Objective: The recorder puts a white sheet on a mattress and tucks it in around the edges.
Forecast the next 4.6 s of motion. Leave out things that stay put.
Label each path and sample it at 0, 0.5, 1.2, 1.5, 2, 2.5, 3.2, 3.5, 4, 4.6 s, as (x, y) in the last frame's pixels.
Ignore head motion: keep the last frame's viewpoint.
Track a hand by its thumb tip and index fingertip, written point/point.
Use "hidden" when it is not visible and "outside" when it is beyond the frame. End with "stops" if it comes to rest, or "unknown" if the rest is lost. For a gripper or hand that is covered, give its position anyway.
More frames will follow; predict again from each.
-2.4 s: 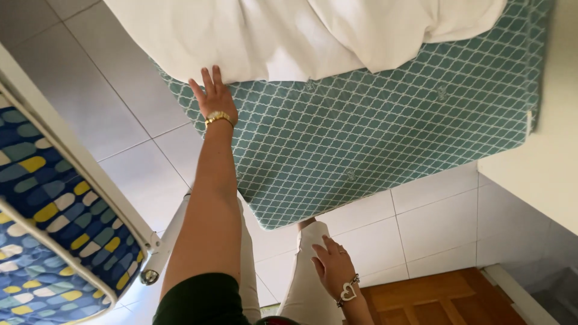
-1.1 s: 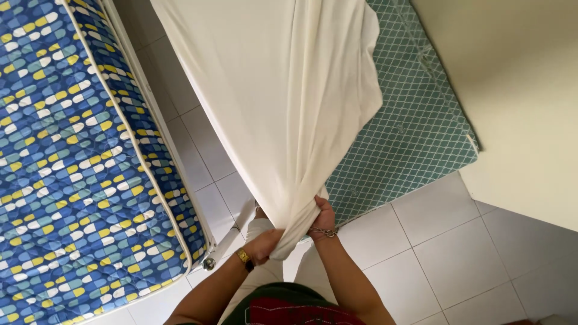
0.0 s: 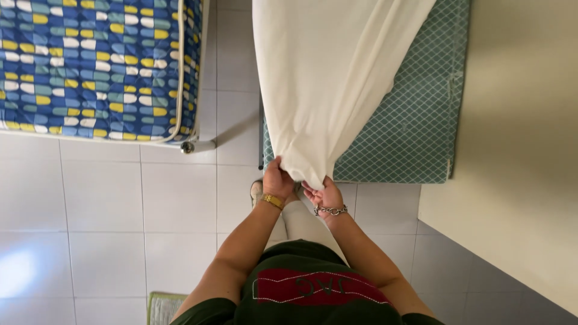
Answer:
white fitted sheet: (325, 72) (308, 87) (363, 116) (364, 130) (408, 131) (410, 72) (444, 115) (452, 104) (423, 89) (394, 57)
left hand: (279, 157)/(290, 151) (263, 159)/(277, 157) (297, 199)/(295, 186) (357, 232)/(357, 225) (338, 234)/(335, 233) (415, 209)/(416, 199) (435, 225)/(428, 222) (437, 212)/(426, 211) (385, 208)/(378, 203) (362, 187)/(355, 183)
right hand: (322, 173)/(312, 173) (358, 143)/(330, 128) (359, 211)/(343, 208) (388, 212)/(375, 210) (476, 201)/(460, 187) (445, 184)/(432, 178) (520, 210)/(505, 205) (525, 190)/(513, 187) (479, 174)/(470, 169) (460, 157)/(451, 149)

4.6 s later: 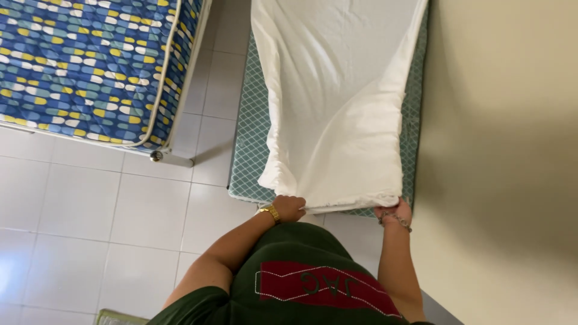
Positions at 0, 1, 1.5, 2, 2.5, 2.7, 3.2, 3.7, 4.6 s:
white fitted sheet: (334, 99) (324, 99) (321, 100) (362, 120) (360, 118) (350, 127) (357, 159) (347, 172) (347, 170)
left hand: (300, 208)/(296, 205) (275, 203)/(268, 201) (316, 203)/(313, 189) (326, 233)/(323, 232) (384, 199)/(379, 191) (365, 184)/(363, 186) (367, 200)/(368, 188) (357, 202)/(359, 200) (319, 175)/(315, 178)
right hand: (396, 192)/(390, 185) (355, 177)/(347, 174) (336, 180)/(333, 180) (455, 196)/(441, 181) (390, 213)/(395, 205) (386, 218)/(386, 220) (406, 224)/(404, 227) (389, 226)/(389, 228) (370, 229)/(375, 228)

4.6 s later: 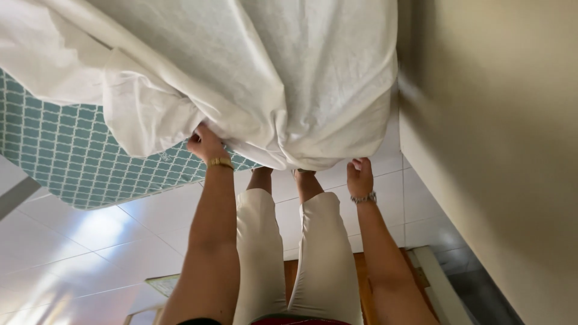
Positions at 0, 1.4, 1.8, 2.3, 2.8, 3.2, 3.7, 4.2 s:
white fitted sheet: (253, 68) outside outside hidden outside outside outside outside
green lattice-patterned mattress: (208, 90) (208, 90) (208, 90) (208, 90) (208, 90) (208, 90) (208, 90) outside
left hand: (197, 126)/(195, 131) outside outside outside outside outside (9, 261)/(20, 257) outside
right hand: (347, 163)/(354, 155) outside outside outside outside outside outside outside

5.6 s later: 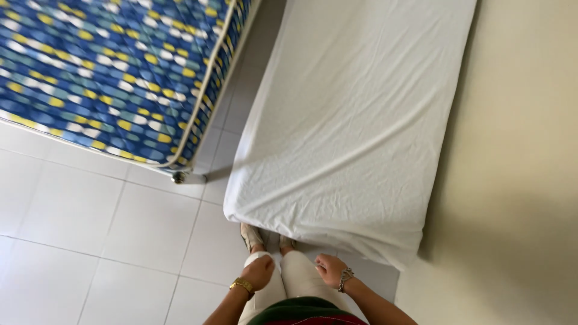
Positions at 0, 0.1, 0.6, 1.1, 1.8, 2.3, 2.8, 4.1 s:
left hand: (271, 263)/(270, 262) (279, 274)/(278, 274) outside outside outside outside outside outside
right hand: (316, 265)/(317, 261) (319, 274)/(320, 267) outside outside outside outside outside outside

